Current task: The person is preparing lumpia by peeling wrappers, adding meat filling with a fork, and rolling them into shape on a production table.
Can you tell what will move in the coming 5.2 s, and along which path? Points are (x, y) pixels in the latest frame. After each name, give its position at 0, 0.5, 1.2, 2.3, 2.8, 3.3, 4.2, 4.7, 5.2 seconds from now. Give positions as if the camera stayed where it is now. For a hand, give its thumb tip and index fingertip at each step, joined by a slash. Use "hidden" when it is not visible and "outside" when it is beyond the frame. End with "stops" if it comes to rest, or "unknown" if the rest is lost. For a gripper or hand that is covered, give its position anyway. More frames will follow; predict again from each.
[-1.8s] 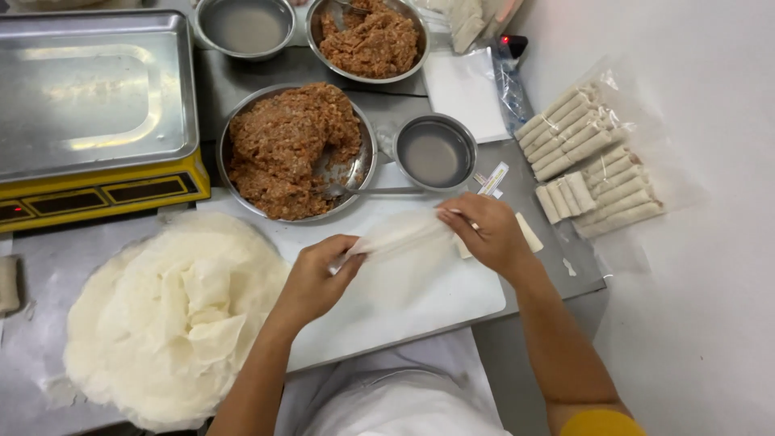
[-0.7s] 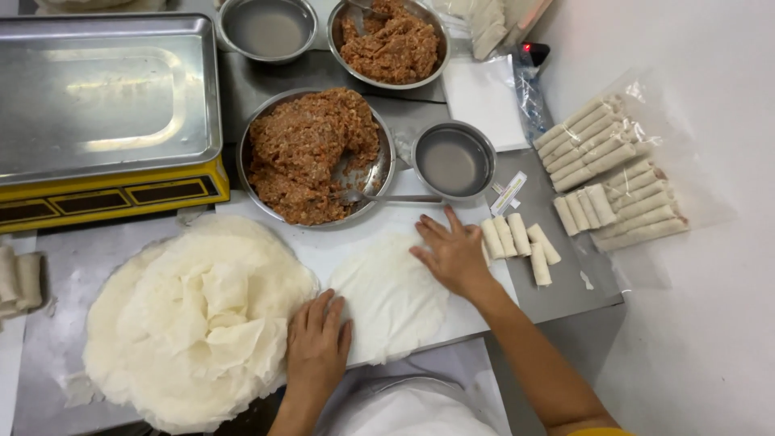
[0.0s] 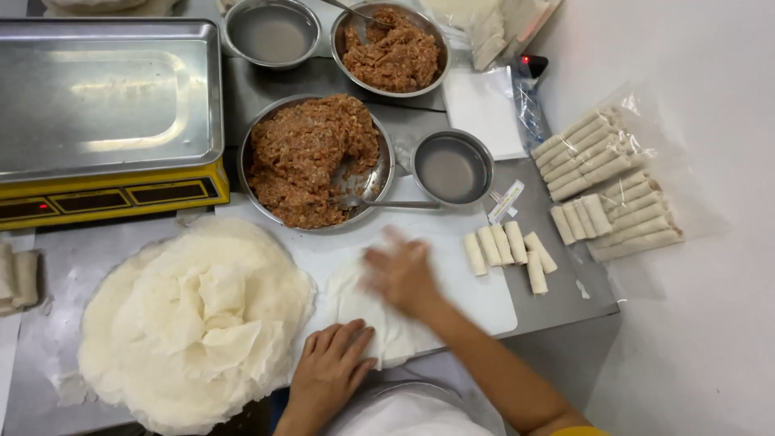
thin lumpia wrapper: (378, 309) (389, 293) (387, 291) (379, 282) (384, 283) (394, 279) (390, 281) (384, 278) (390, 320)
metal fork: (384, 203) (370, 196) (419, 294) (386, 204) stops
left hand: (374, 360)/(369, 330) (404, 358)/(413, 345) (397, 355)/(405, 353) (387, 328)/(386, 322) (360, 323)/(360, 315) (370, 333)/(385, 317) (377, 323)/(385, 307) (384, 319)/(386, 303) (385, 359)/(390, 342)
right hand: (378, 266)/(375, 244) (385, 202)/(375, 189) (443, 283)/(425, 280) (392, 320)/(379, 296) (419, 311)/(416, 307) (414, 350)/(395, 327) (407, 317)/(409, 307) (397, 324)/(395, 307) (405, 321)/(389, 276)

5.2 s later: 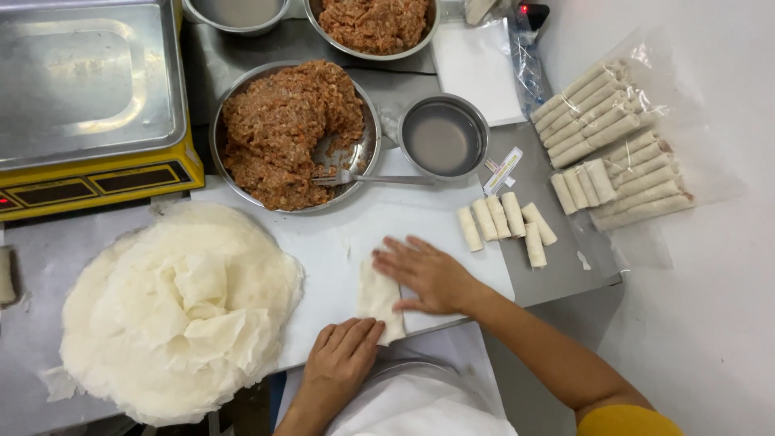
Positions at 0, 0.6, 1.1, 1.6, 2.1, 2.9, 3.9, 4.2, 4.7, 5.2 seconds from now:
thin lumpia wrapper: (380, 300) (381, 298) (381, 293) (379, 283) (384, 272) (381, 265) (511, 215) stops
torn lumpia wrapper: hidden hidden hidden hidden hidden hidden (201, 302) (194, 300) (309, 323) (382, 304)
left hand: (375, 340)/(380, 323) (371, 341)/(386, 319) (371, 335)/(379, 316) (373, 312)/(373, 317) (375, 304)/(378, 291) (363, 266)/(369, 251) (337, 307)/(331, 275) (207, 328)/(194, 314) (302, 320)/(307, 309) (338, 280)/(345, 270)
right hand: (396, 301)/(379, 256) (397, 280)/(391, 240) (399, 281)/(396, 241) (386, 316)/(384, 306) (380, 305)/(383, 277) (388, 255)/(386, 243) (508, 240)/(525, 220) (482, 263)/(489, 240) (357, 346)/(348, 277) (410, 255)/(410, 244)

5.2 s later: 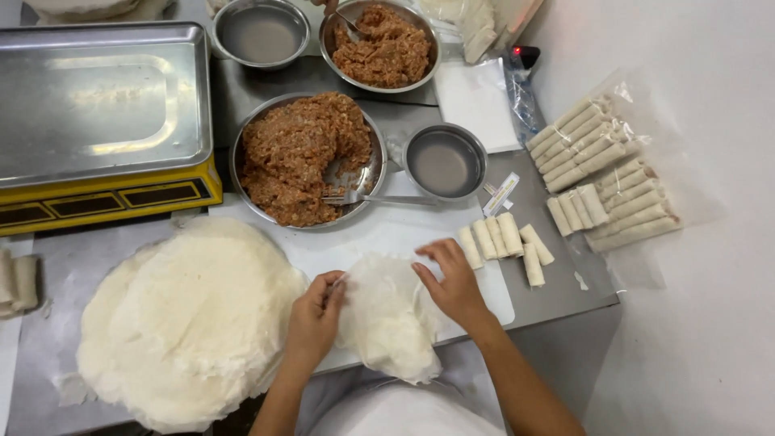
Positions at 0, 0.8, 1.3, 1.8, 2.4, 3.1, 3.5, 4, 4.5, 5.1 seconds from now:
torn lumpia wrapper: (387, 315) (385, 298) (377, 321) (375, 313) (385, 316) (387, 316) (380, 318) (407, 346) (384, 309) (384, 323)
left hand: (346, 291)/(353, 282) (369, 319)/(370, 314) (347, 322)/(355, 314) (335, 304)/(344, 303) (365, 309)/(368, 312) (374, 310)/(373, 315) (357, 303)/(358, 311) (284, 270)/(322, 247) (337, 293)/(369, 286) (362, 313)/(367, 299)
right hand: (414, 269)/(415, 259) (422, 374)/(418, 342) (384, 293)/(386, 291) (397, 288)/(395, 289) (389, 318)/(392, 305) (395, 298)/(394, 298) (383, 314)/(395, 305) (411, 311)/(411, 302) (394, 344)/(388, 321) (381, 312)/(382, 300)

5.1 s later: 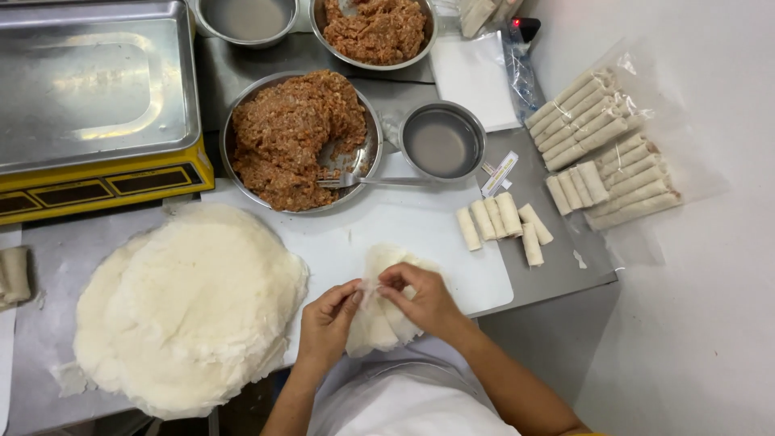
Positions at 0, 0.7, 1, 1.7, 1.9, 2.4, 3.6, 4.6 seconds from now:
torn lumpia wrapper: (383, 305) (381, 307) (377, 304) (384, 310) (386, 308) (382, 311) (372, 292) (382, 306)
left hand: (360, 296)/(365, 282) (372, 293)/(368, 298) (358, 295)/(357, 295) (366, 298)/(373, 281) (363, 302)/(370, 290) (373, 289)/(354, 304) (372, 309)/(372, 281) (370, 322)/(358, 318)
right hand: (379, 294)/(380, 282) (375, 291)/(387, 292) (390, 277)/(396, 279) (373, 296)/(381, 276) (383, 276)/(384, 274) (387, 282)/(389, 281) (377, 289)/(378, 276) (396, 276)/(408, 274)

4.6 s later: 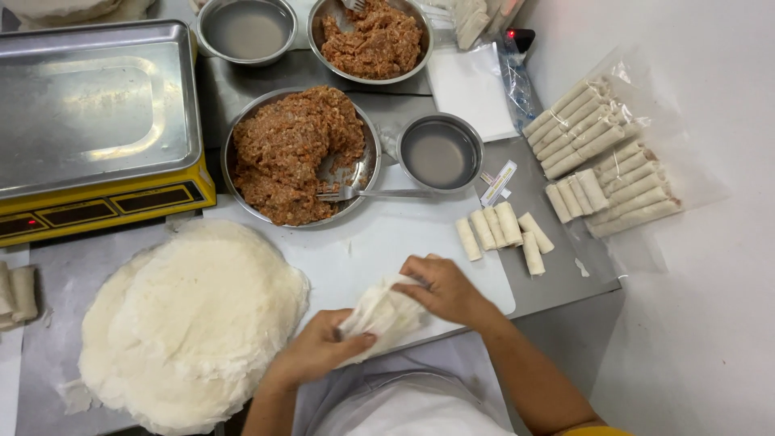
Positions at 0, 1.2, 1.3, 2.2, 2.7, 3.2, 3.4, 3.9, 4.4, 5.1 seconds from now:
torn lumpia wrapper: (383, 317) (365, 339) (360, 345) (351, 334) (391, 303) (386, 280) (384, 281) (415, 278) (379, 273) (390, 301)
crumpled lumpia wrapper: hidden (437, 347) (458, 348) (221, 294) stops
left hand: (372, 333)/(360, 329) (369, 339)/(356, 357) (359, 352)/(347, 365) (332, 344)/(348, 349) (336, 309)/(346, 313) (406, 347)/(399, 328) (396, 339)/(401, 336) (364, 247)/(372, 242) (341, 291)/(347, 283) (365, 287)/(372, 283)
right hand: (396, 287)/(409, 285) (424, 350)/(420, 352) (457, 339)/(462, 339) (372, 345)/(341, 298) (448, 255)/(445, 261) (437, 303)/(434, 292) (428, 337)/(420, 302) (466, 271)/(463, 265) (391, 313)/(394, 302) (436, 291)/(435, 289)

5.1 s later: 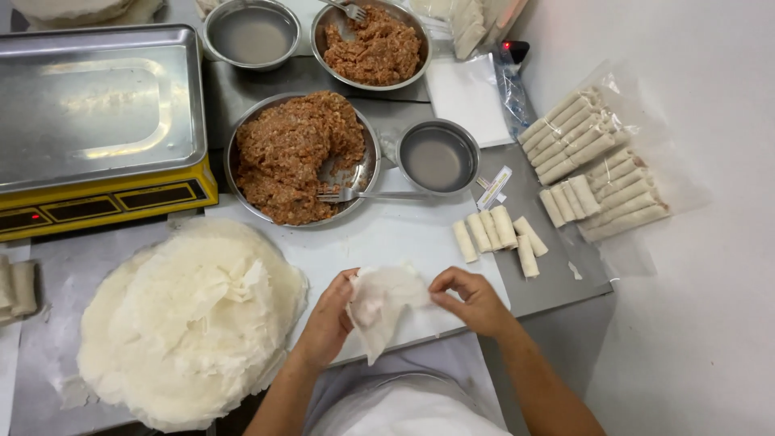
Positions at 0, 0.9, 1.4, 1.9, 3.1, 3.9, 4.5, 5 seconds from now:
torn lumpia wrapper: (385, 303) (412, 248) (380, 281) (382, 293) (415, 308) (380, 276) (374, 279) (372, 281)
left hand: (361, 288)/(368, 284) (358, 243)/(372, 238) (342, 281)/(348, 268) (359, 256)/(360, 249) (375, 313)/(379, 307) (339, 294)/(339, 276) (351, 340)/(340, 329) (324, 273)/(319, 275)
right hand: (431, 293)/(430, 291) (434, 298)/(434, 297) (428, 211)/(432, 208) (376, 249)/(378, 231) (464, 275)/(458, 274) (419, 181)/(420, 171) (414, 356)/(422, 339) (376, 218)/(382, 216)

